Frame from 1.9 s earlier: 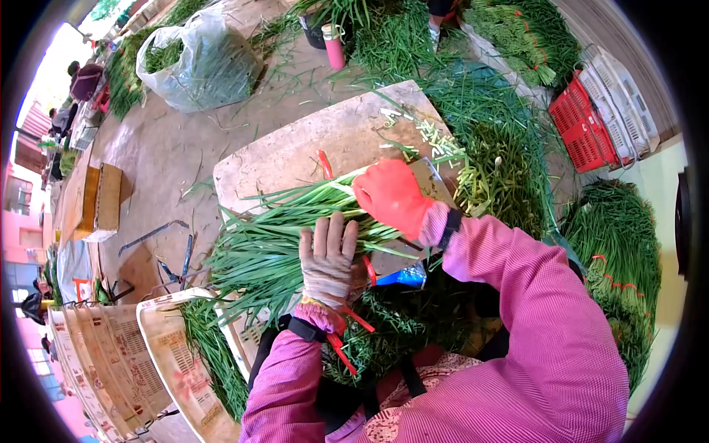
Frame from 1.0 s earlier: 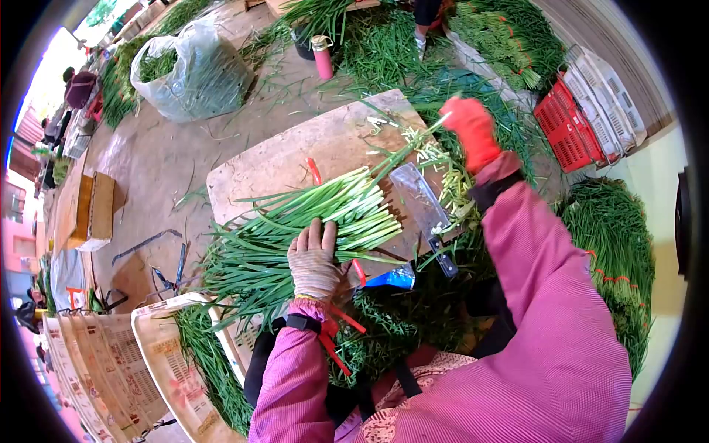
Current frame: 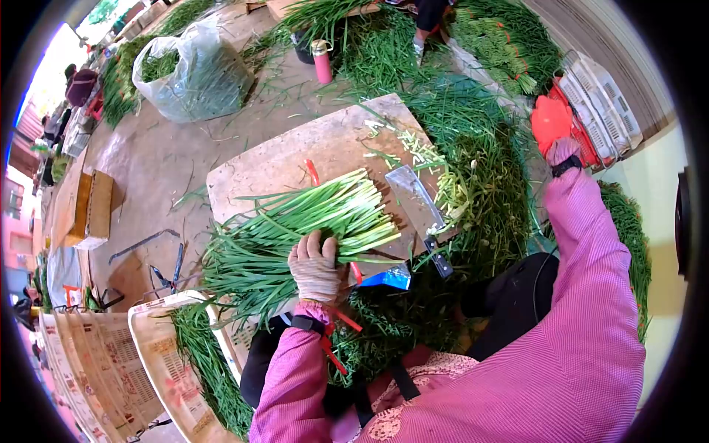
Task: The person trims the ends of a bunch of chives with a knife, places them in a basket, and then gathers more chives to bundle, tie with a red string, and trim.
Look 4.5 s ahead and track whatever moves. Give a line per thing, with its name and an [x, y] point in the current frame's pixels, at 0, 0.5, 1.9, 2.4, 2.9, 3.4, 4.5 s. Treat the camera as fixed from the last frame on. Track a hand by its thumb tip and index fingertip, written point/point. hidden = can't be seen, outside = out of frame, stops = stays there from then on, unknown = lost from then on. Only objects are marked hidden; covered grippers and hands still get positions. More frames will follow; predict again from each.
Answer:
cream plastic basket: [193, 365] [193, 365] [193, 365] [193, 365] [193, 365] [193, 365] [221, 393]
left hand: [343, 260]/[333, 233] [345, 259]/[320, 223] [346, 254]/[324, 216] [346, 255]/[327, 219] [345, 255]/[326, 219] [343, 244]/[311, 211] outside
right hand: [531, 100]/[534, 96] [347, 218]/[343, 214] [375, 220]/[364, 209] [351, 203]/[363, 205] [412, 165]/[409, 169] [391, 240]/[401, 231] [220, 339]/[210, 326]

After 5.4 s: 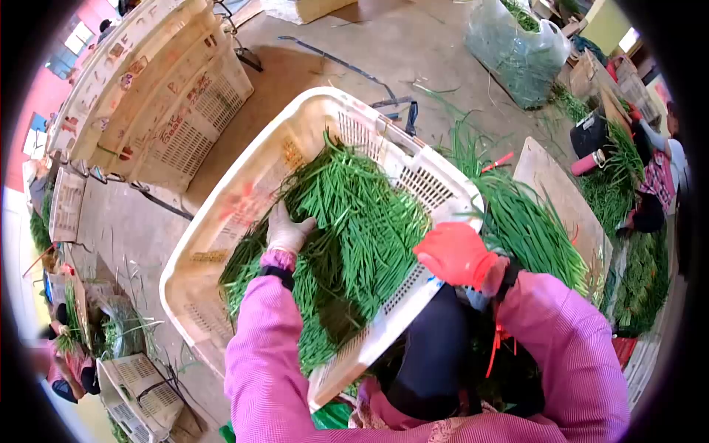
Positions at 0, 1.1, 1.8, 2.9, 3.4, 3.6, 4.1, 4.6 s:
bunch of untrimmed chives: [310, 210] [343, 188] [298, 224] [380, 256] [385, 267] [389, 271] [423, 227] [611, 188]
left hand: [312, 217]/[279, 197] [338, 217]/[317, 197] [276, 224]/[289, 224] [348, 262]/[367, 253] [364, 266]/[371, 251] [378, 278]/[384, 258] [353, 337]/[350, 320] [481, 394]/[477, 314]
right hand: [423, 256]/[427, 253] [424, 254]/[424, 248] [422, 256]/[420, 245] [383, 225]/[377, 197] [376, 261]/[364, 221] [367, 262]/[367, 227] [471, 141]/[465, 139] unknown

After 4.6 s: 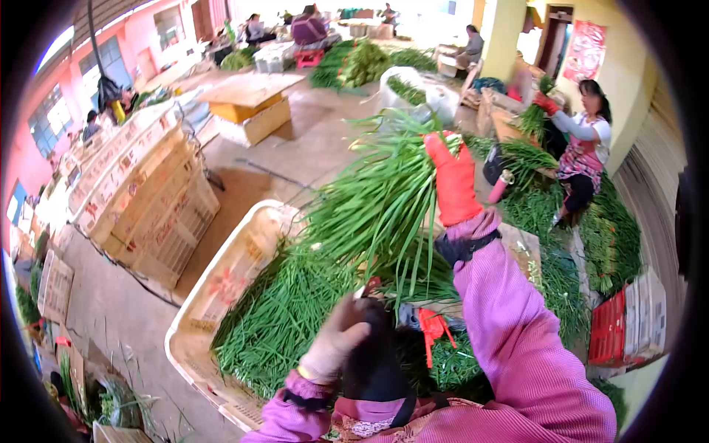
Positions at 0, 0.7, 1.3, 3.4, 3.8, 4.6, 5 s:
bunch of untrimmed chives: [382, 194] [537, 338] [531, 339] [560, 221] [562, 226] [552, 369] [546, 362]
left hand: [360, 325]/[353, 291] [481, 360]/[511, 356] [511, 358]/[525, 358] [555, 236]/[558, 224] [552, 247]/[556, 222] [533, 362]/[540, 368] [525, 386]/[526, 387]
right hand: [428, 138]/[433, 138] [502, 424]/[504, 423] [584, 387]/[586, 361] [566, 215]/[567, 208] [566, 209]/[566, 205] [544, 393]/[548, 382] [513, 432]/[516, 420]

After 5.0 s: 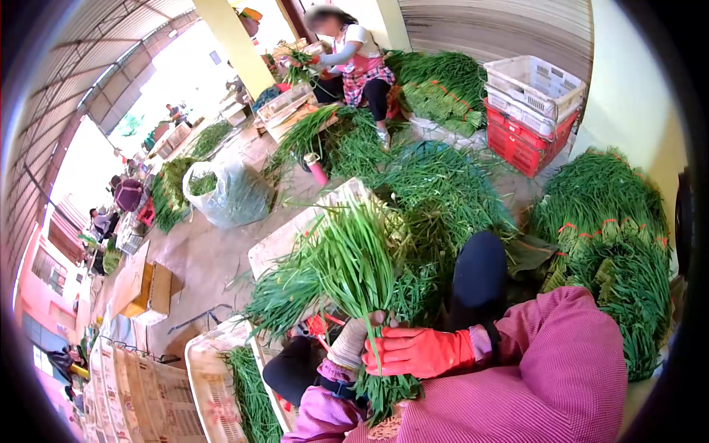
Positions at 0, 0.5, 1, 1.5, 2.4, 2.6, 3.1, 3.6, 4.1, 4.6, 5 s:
bunch of untrimmed chives: [363, 290] [355, 319] [362, 325] [363, 328] [365, 335] [359, 333] [351, 328] [359, 337] [355, 340] [367, 343] [348, 345]
left hand: [377, 318]/[386, 315] [374, 365]/[376, 347] [366, 378]/[373, 359] [366, 380]/[366, 361] [345, 379]/[331, 358] [341, 378]/[322, 355] [324, 373]/[303, 344] [311, 369]/[309, 344] [301, 365]/[302, 343] [301, 363]/[307, 345] [285, 366]/[288, 347]
right hand: [401, 363]/[368, 360] [380, 268]/[377, 252] [377, 284]/[382, 268] [380, 287]/[382, 273] [400, 250]/[408, 250] [413, 224]/[416, 237] [422, 203]/[420, 215] [398, 261]/[404, 256] [388, 305]/[394, 303] [370, 299]/[365, 302] [410, 238]/[401, 251]

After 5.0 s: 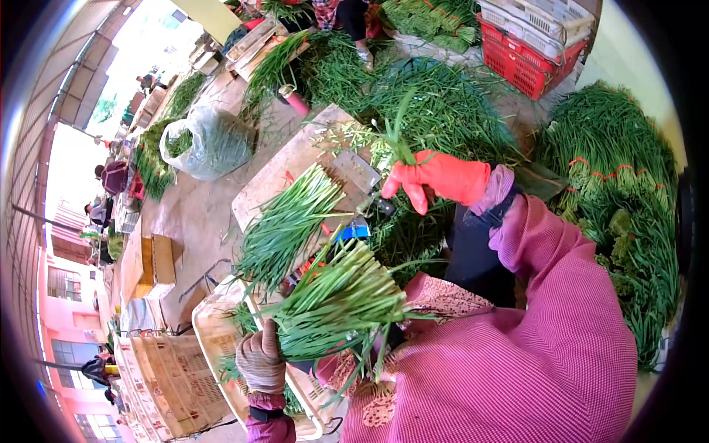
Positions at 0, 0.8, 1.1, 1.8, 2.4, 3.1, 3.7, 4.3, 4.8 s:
bunch of untrimmed chives: [335, 305] [320, 303] [311, 303] [306, 298] [316, 294] [311, 295] [316, 293] [338, 287] [321, 289]
left hand: [272, 336]/[269, 317] [263, 338]/[253, 319] [261, 337]/[248, 315] [269, 333]/[251, 304] [290, 334]/[261, 305] [295, 332]/[263, 304] [300, 332]/[271, 305] [308, 332]/[281, 303] [302, 334]/[278, 308]
right hand: [391, 179]/[383, 194] [382, 251]/[395, 270] [388, 248]/[370, 247] [353, 294]/[373, 292] [396, 177]/[395, 199] [350, 256]/[351, 256] [347, 251]/[350, 269] [378, 213]/[384, 227] [349, 264]/[366, 277]

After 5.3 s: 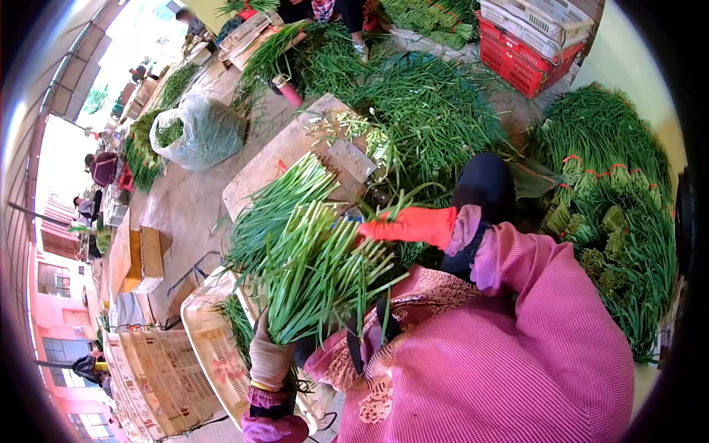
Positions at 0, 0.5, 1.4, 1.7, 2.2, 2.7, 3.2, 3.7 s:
bunch of untrimmed chives: [316, 282] [310, 280] [327, 284] [341, 285] [343, 285] [339, 286] [334, 288] [324, 287]
left hand: [298, 329]/[276, 303] [299, 324]/[283, 302] [314, 339]/[307, 310] [324, 343]/[312, 308] [328, 343]/[316, 312] [329, 342]/[318, 315] [324, 349]/[320, 324] [332, 356]/[333, 329]
right hand: [367, 232]/[359, 233] [371, 216]/[378, 239] [360, 249]/[348, 246] [372, 264]/[353, 259] [371, 237]/[365, 241] [363, 245]/[355, 230] [377, 179]/[376, 193] [367, 188]/[363, 193]

